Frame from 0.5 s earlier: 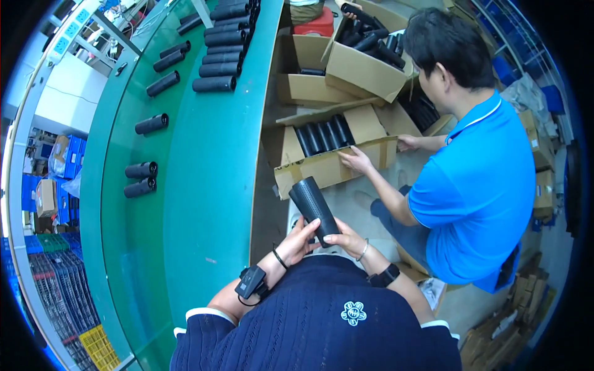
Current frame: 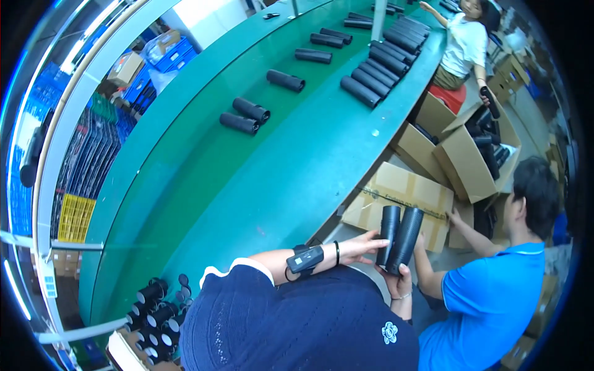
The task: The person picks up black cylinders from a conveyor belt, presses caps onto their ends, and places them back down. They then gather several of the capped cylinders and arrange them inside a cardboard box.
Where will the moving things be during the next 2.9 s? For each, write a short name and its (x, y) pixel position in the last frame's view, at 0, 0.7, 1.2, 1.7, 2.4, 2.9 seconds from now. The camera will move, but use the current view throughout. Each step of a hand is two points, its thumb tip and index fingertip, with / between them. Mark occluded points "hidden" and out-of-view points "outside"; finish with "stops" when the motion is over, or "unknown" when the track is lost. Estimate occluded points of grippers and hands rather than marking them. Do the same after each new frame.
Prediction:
pair of black cylinders: (397, 239) (406, 198) (397, 190) (383, 173) (385, 172) (392, 172)
black cylinder: (239, 123) (239, 123) (244, 118) (244, 115) (247, 110) (259, 93)
left hand: (387, 241)/(381, 234) (301, 144)/(298, 145) (242, 114)/(228, 133) (237, 120)/(252, 116) (249, 110)/(250, 110) (261, 86)/(266, 93)
right hand: (401, 266)/(393, 249) (418, 223)/(403, 210) (409, 209)/(396, 203) (400, 190)/(388, 187) (401, 187)/(388, 184) (409, 188)/(396, 185)

